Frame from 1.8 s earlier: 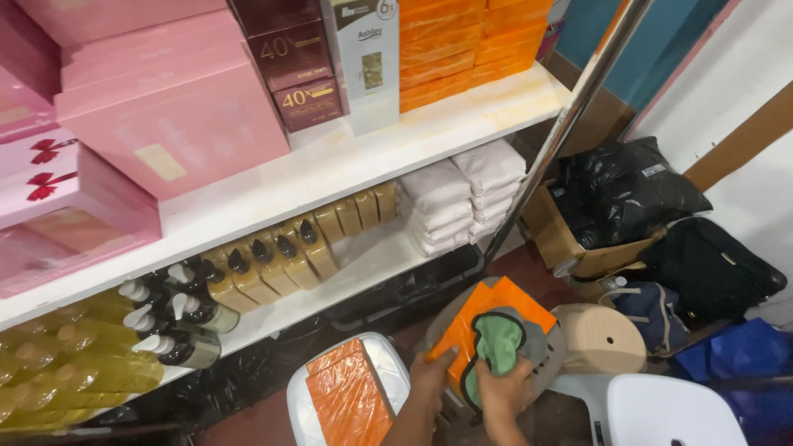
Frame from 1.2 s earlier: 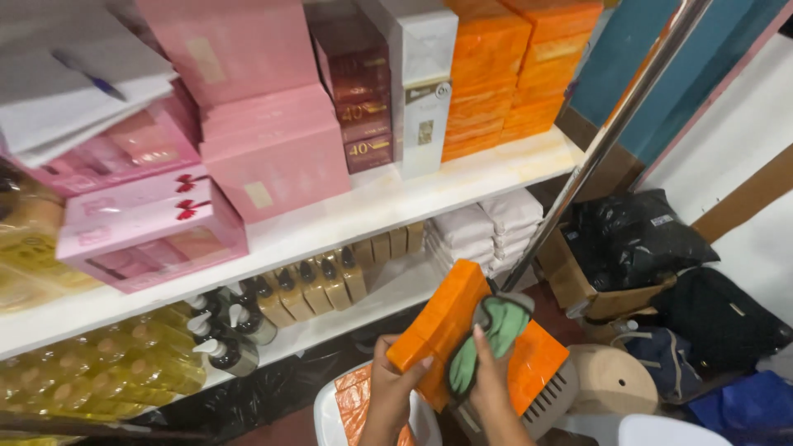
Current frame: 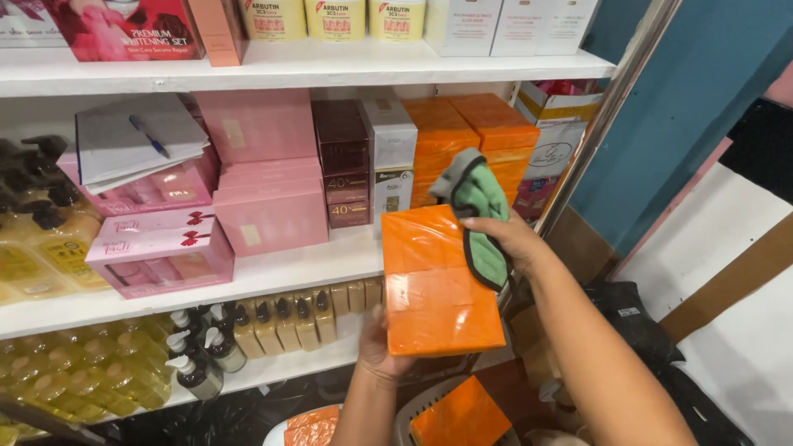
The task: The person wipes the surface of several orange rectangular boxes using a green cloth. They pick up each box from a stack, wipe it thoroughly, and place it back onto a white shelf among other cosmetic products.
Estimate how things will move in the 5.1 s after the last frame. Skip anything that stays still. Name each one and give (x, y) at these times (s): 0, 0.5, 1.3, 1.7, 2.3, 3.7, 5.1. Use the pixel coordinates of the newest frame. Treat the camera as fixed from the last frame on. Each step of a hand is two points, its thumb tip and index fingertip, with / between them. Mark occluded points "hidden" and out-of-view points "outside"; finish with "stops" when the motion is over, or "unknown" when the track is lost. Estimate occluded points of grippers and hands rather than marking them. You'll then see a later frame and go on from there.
green and gray cloth: (478, 211) (375, 238) (376, 243) (432, 235) (445, 225) (412, 197) (435, 289)
orange wrapped box: (439, 280) (414, 269) (331, 229) (348, 237) (391, 262) (386, 265) (374, 248)
left hand: (377, 310)/(400, 300) (396, 292)/(391, 263) (347, 255)/(329, 229) (350, 274)/(346, 240) (370, 276)/(369, 246) (358, 264)/(386, 261) (363, 255)/(340, 248)
right hand: (469, 218)/(463, 200) (391, 272)/(375, 231) (370, 274)/(399, 243) (430, 235)/(439, 224) (430, 220)/(430, 209) (415, 218)/(392, 217) (431, 261)/(428, 247)

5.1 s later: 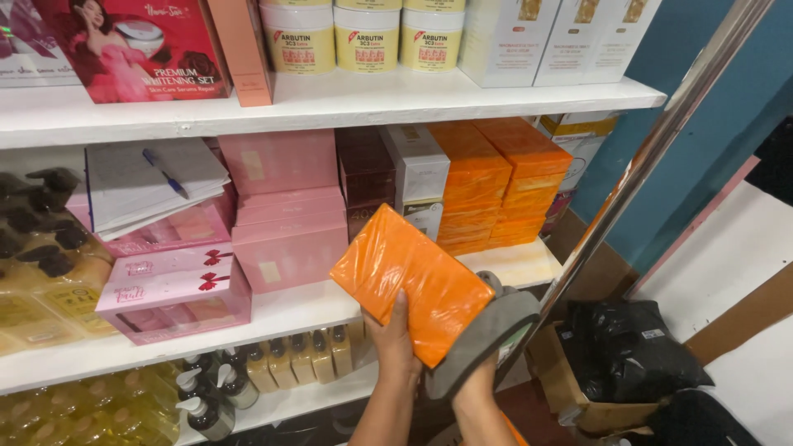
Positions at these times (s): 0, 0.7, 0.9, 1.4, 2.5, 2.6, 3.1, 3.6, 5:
green and gray cloth: (489, 337) (459, 261) (436, 262) (434, 325) hidden hidden (524, 255) stops
orange wrapped box: (411, 282) (395, 313) (391, 318) (377, 297) (505, 266) (521, 252) (510, 187) (497, 161) (479, 153)
left hand: (402, 293)/(371, 281) (375, 313)/(371, 283) (362, 311)/(373, 298) (350, 295)/(356, 280) (486, 265)/(465, 241) (512, 248)/(469, 215) (495, 180)/(491, 180) (498, 186)/(482, 181) (477, 217)/(455, 198)
right hand: (483, 303)/(475, 283) (447, 253)/(431, 256) (429, 265)/(408, 266) (425, 273)/(408, 266) (571, 239)/(536, 242) (602, 244)/(556, 242) (565, 200)/(550, 189) (529, 155)/(524, 155) (458, 208)/(484, 161)

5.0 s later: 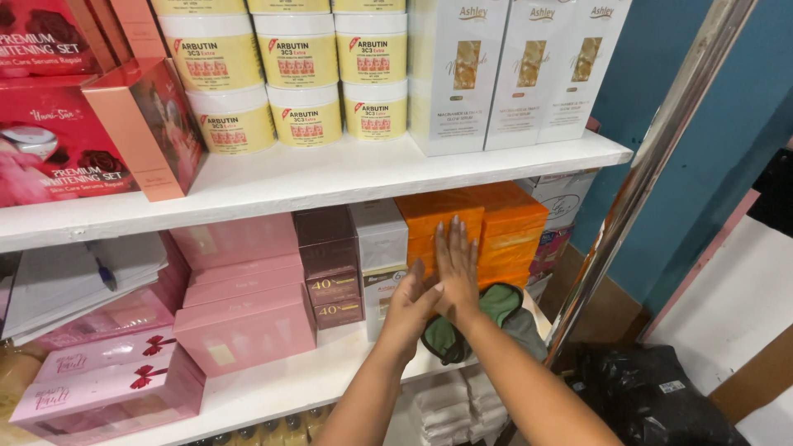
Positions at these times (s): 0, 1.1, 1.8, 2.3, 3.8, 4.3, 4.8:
green and gray cloth: (489, 318) (463, 340) (380, 388) outside outside outside outside
orange wrapped box: (440, 213) (451, 185) stops
left hand: (439, 286)/(419, 262) (442, 348)/(422, 328) (366, 385)/(350, 348) outside/(401, 442) outside outside outside/(438, 432)
right hand: (423, 273)/(443, 223) (451, 353)/(475, 320) (447, 365)/(399, 363) outside outside outside outside

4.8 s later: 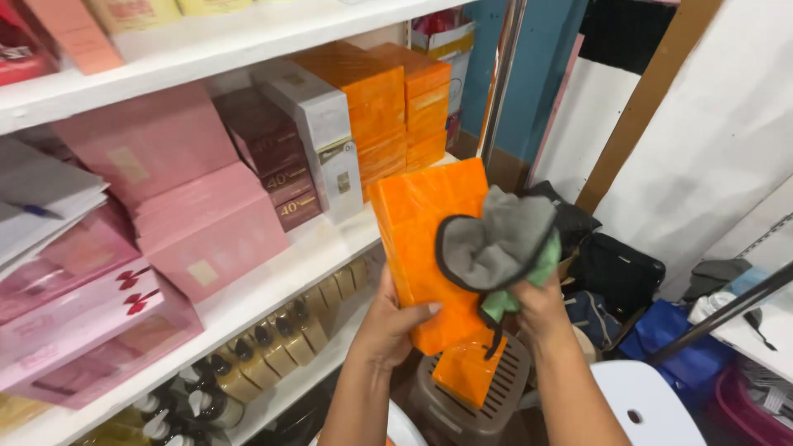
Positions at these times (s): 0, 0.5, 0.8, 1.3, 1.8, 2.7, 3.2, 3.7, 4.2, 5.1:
green and gray cloth: (502, 250) (394, 163) (455, 140) (486, 157) (504, 115) (552, 127) (477, 86) (460, 125) (441, 102) (436, 153)
orange wrapped box: (436, 254) (440, 278) (430, 213) (455, 143) (504, 135) (485, 129) (470, 163) (414, 154) (424, 180) (387, 186)
left hand: (437, 309)/(412, 240) (428, 295)/(413, 241) (427, 252)/(406, 204) (437, 181)/(444, 167) (473, 166)/(455, 151) (487, 168)/(456, 150) (434, 182)/(422, 164) (366, 181)/(374, 163) (375, 191)/(392, 177) (354, 196)/(364, 187)
right hand: (499, 271)/(516, 214) (416, 193)/(410, 122) (472, 176)/(474, 113) (489, 191)/(472, 144) (509, 126)/(498, 103) (532, 135)/(535, 119) (463, 102)/(481, 48) (463, 122)/(439, 124) (453, 104)/(434, 102) (445, 152)/(421, 152)

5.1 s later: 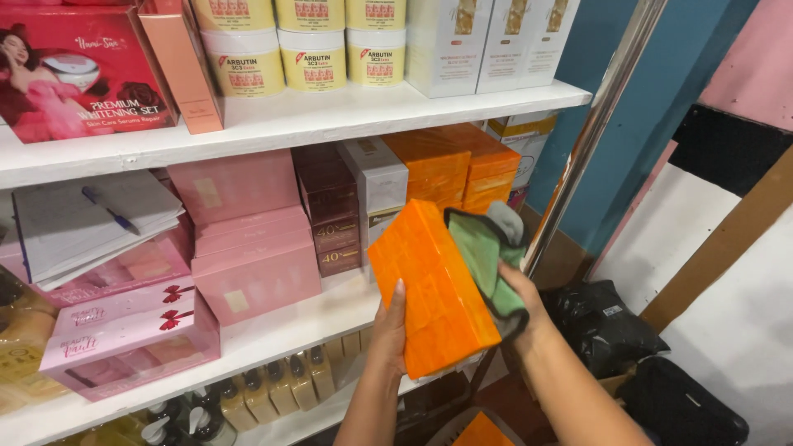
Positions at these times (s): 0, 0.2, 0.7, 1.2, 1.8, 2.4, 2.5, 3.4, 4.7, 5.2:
green and gray cloth: (488, 258) (468, 233) (490, 308) (496, 233) (492, 253) (487, 272) stops
orange wrapped box: (431, 287) (442, 300) (418, 281) (416, 269) (499, 233) (527, 165) (526, 163) (512, 152) (517, 139) (510, 147)
left hand: (397, 284)/(410, 272) (407, 292)/(418, 281) (393, 279)/(393, 269) (390, 276)/(383, 270) (471, 239)/(454, 232) (511, 170)/(470, 163) (520, 171)/(478, 153) (455, 193)/(446, 147) (462, 203)/(452, 152) (465, 209)/(456, 162)
right hand: (497, 258)/(474, 251) (475, 240)/(448, 238) (489, 305)/(466, 291) (491, 234)/(515, 222) (510, 246)/(509, 228) (539, 203)/(518, 191) (533, 202)/(516, 190) (528, 168)/(519, 163) (497, 177)/(528, 155) (479, 188)/(514, 162)

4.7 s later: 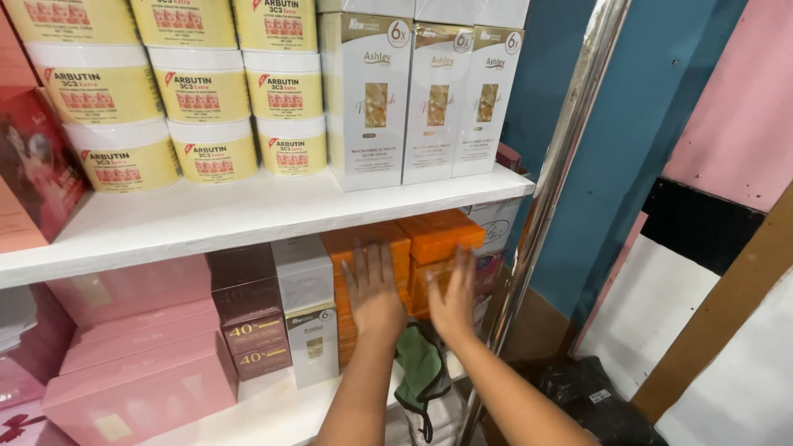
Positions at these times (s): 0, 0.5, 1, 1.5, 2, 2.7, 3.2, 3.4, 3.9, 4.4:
green and gray cloth: (420, 367) (420, 367) (420, 367) (420, 367) (420, 367) (420, 367) (420, 367) (420, 367) (420, 367) (417, 415)
left hand: (393, 296)/(380, 242) (395, 304)/(382, 255) (386, 321)/(382, 263) (407, 373)/(396, 315) outside/(357, 393) outside outside outside outside outside
right hand: (431, 268)/(466, 244) (413, 279)/(452, 250) (418, 289)/(448, 253) (414, 336)/(446, 285) (367, 399)/(404, 346) outside outside outside (399, 416)/(438, 380) (414, 431)/(441, 381)

